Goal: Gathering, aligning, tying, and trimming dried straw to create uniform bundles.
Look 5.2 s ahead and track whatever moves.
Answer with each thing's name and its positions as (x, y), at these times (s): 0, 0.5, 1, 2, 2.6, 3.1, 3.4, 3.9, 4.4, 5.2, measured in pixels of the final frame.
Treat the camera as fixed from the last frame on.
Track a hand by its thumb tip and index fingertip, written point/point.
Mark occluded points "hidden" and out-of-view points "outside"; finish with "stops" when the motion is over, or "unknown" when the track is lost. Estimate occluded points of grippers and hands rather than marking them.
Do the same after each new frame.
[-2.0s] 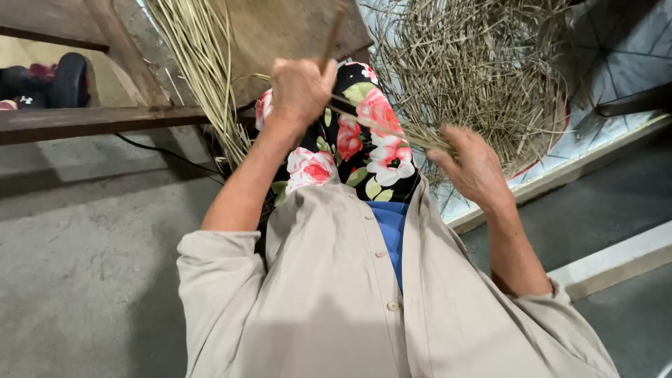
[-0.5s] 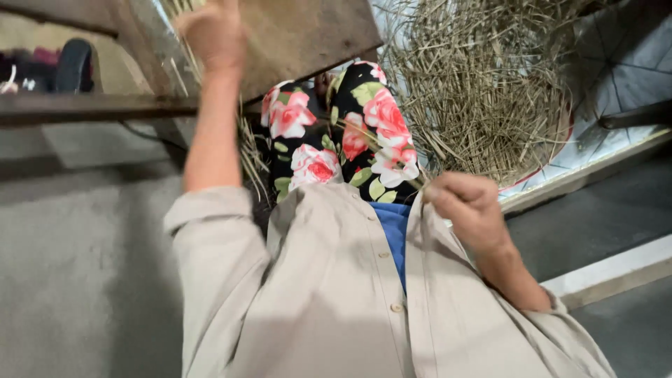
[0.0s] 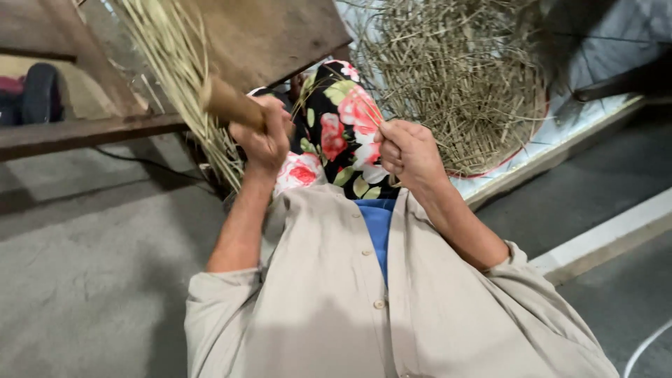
flat wooden stick: (233, 103) (359, 143) outside (385, 87) outside (337, 136) (348, 128) (167, 7) (363, 93) (252, 14)
few thin straw strands: (341, 100) (314, 87) (321, 100) (299, 88) (313, 115) (369, 114) (270, 88) (311, 119) (298, 91) (323, 117)
left hand: (273, 99)/(286, 118) (386, 128)/(386, 110) (260, 8)/(267, 23) (385, 114)/(357, 125) (242, 20)/(228, 31) (358, 106)/(360, 98) (346, 111)/(352, 94) (197, 25)/(197, 48) (375, 126)/(366, 124) (258, 27)/(250, 59)
right hand: (382, 125)/(377, 139) (374, 124)/(381, 139) (366, 150)/(367, 168) (362, 138)/(363, 145) (381, 164)/(384, 178) (382, 121)/(381, 133) (369, 130)/(368, 141) (380, 163)/(377, 170) (361, 143)/(360, 146) (389, 168)/(390, 177)

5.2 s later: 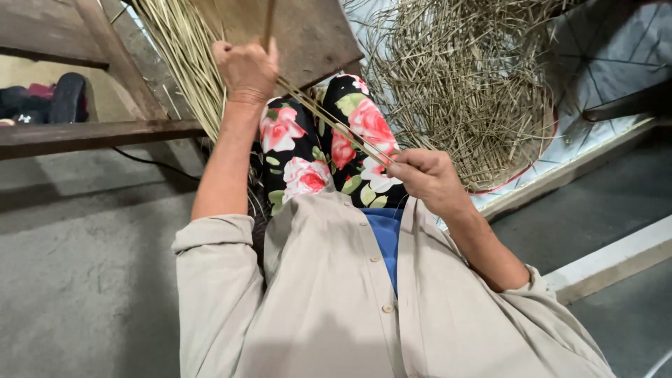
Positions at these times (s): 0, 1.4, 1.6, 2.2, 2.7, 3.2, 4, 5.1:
flat wooden stick: (269, 26) (217, 25) (348, 114) (328, 30) (370, 79) (349, 81) (317, 83) (241, 96)
few thin straw strands: (331, 121) (349, 77) (330, 84) (356, 114) (338, 48) (351, 50) (354, 92) (347, 106)
left hand: (273, 37)/(264, 67) (233, 39)/(232, 43) (372, 122)/(369, 125) (327, 37)/(321, 73) (394, 111)/(386, 117) (244, 21)/(244, 24) (354, 104)/(351, 114) (279, 106)/(272, 98)
right hand: (391, 168)/(392, 177) (396, 138)/(397, 138) (374, 145)/(381, 157) (393, 160)/(401, 174) (393, 129)/(391, 128) (427, 126)/(419, 133) (377, 151)/(369, 143) (372, 159)/(369, 148)

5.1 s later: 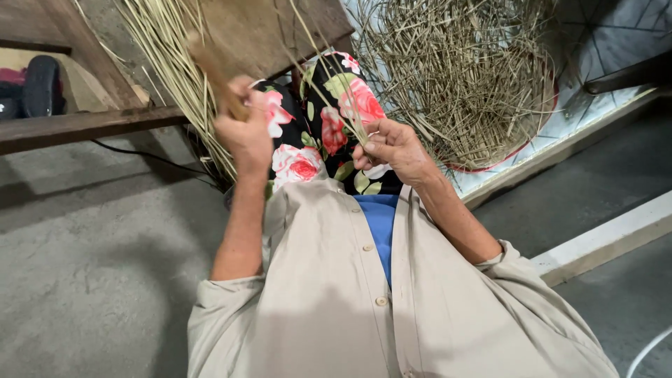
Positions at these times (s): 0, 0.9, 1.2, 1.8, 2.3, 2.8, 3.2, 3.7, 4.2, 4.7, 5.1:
flat wooden stick: (218, 82) (380, 117) (409, 96) (301, 8) (309, 97) (183, 179) (177, 182) hidden hidden hidden hidden
few thin straw strands: (336, 89) (295, 91) (303, 73) (389, 88) (379, 50) (345, 59) (331, 52) (325, 46) (323, 45) (324, 44) (336, 50)
left hand: (262, 91)/(253, 83) (389, 142)/(382, 139) (402, 126)/(379, 131) (310, 1)/(293, 7) (289, 124)/(315, 118) (188, 203)/(188, 192) (171, 204)/(172, 204) (203, 174)/(205, 174) (188, 177)/(204, 158) (193, 136)/(190, 148) (220, 148)/(206, 156)
right hand: (365, 147)/(361, 134) (374, 151)/(365, 152) (383, 142)/(377, 152) (463, 154)/(464, 172) (403, 115)/(398, 97) (378, 109)/(371, 104) (368, 99)/(360, 99) (357, 84)/(352, 87) (354, 84)/(347, 85) (357, 90)/(351, 90) (366, 92)/(357, 94)

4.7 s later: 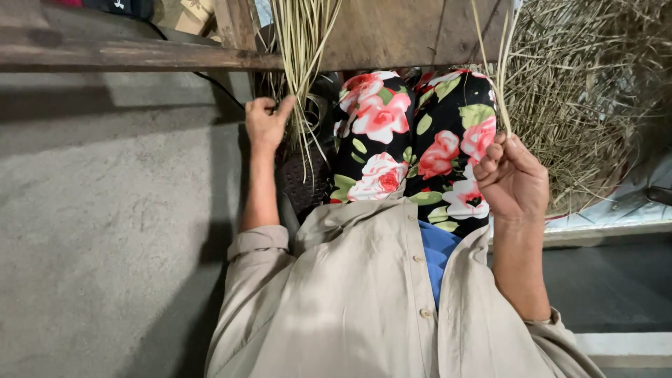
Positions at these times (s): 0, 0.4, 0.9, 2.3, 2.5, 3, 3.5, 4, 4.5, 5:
few thin straw strands: (500, 79) (503, 88) (498, 88) (524, 93) (536, 98) (669, 135) (531, 111) (395, 145) hidden hidden
tied straw bundle: (302, 47) (302, 47) (300, 60) (310, 88) (320, 105) (421, 151) (412, 157) (412, 157) (392, 133) (395, 136)
loose bunch of straw: hidden hidden hidden hidden hidden (353, 79) (316, 86) (369, 133) (324, 79) (327, 63)
left hand: (292, 98)/(275, 104) (302, 113)/(283, 114) (275, 103)/(276, 105) (303, 95)/(277, 84) (321, 74)/(300, 67) (390, 97)/(377, 112) (351, 112)/(345, 115) (412, 180)/(426, 156) (371, 105)/(360, 111) (370, 86)/(368, 85)
right hand: (508, 143)/(501, 139) (510, 145)/(499, 143) (500, 146)/(491, 143) (504, 154)/(505, 152) (526, 153)/(513, 155) (642, 170)/(631, 167) (508, 156)/(499, 144) (409, 169)/(402, 178) (379, 149)/(384, 138) (389, 150)/(399, 140)

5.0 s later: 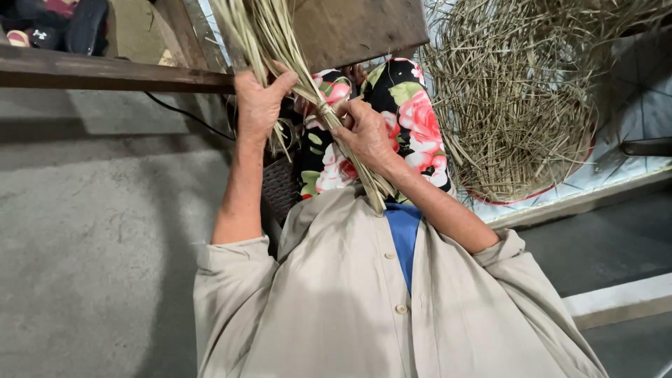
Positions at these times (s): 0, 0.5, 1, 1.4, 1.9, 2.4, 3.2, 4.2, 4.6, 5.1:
tied straw bundle: (319, 105) (315, 100) (317, 102) (319, 104) (321, 106) (322, 105) (324, 113) (344, 107) (340, 123) (340, 123)
loose bunch of straw: (252, 58) (273, 70) (267, 56) (282, 57) (296, 61) (293, 62) (292, 66) (289, 79) (259, 90) (297, 96)
left hand: (294, 73)/(291, 71) (319, 89)/(318, 82) (301, 75)/(296, 72) (317, 82)/(309, 85) (319, 87)/(315, 84) (318, 85)/(311, 92) (319, 93)/(318, 93) (322, 93)/(315, 88) (270, 88)/(298, 91) (309, 93)/(332, 106)
right hand: (334, 132)/(338, 119) (320, 105)/(309, 114) (332, 132)/(343, 121) (332, 130)/(333, 117) (331, 133)/(340, 121) (331, 133)/(335, 118) (329, 132)/(327, 120) (421, 155)/(412, 150) (363, 144)/(349, 142) (330, 157)/(320, 159)

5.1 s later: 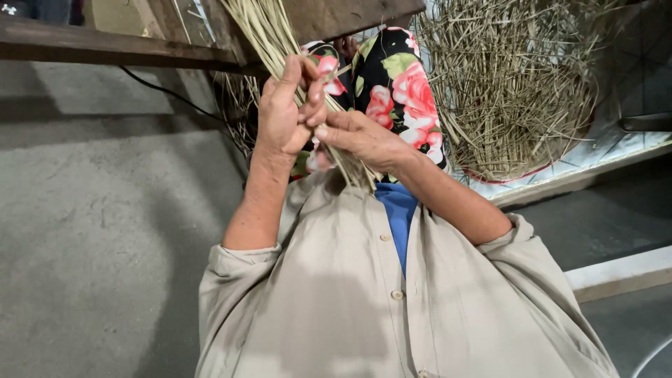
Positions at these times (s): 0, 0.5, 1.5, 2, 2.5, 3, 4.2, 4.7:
loose bunch of straw: (278, 65) (285, 79) (296, 118) (290, 114) (289, 114) (286, 114) (282, 109) (281, 105)
left hand: (292, 61)/(317, 76) (315, 113)/(344, 97) (346, 147)/(342, 136) (350, 131)/(352, 130) (334, 131)/(329, 150) (326, 126)/(323, 145) (326, 116)/(330, 120) (329, 113)/(330, 122)
right hand: (317, 132)/(308, 135) (336, 134)/(342, 149) (353, 126)/(356, 134) (337, 155)/(341, 161) (339, 154)/(342, 165) (336, 150)/(336, 153) (329, 162)/(336, 166) (332, 153)/(333, 158)

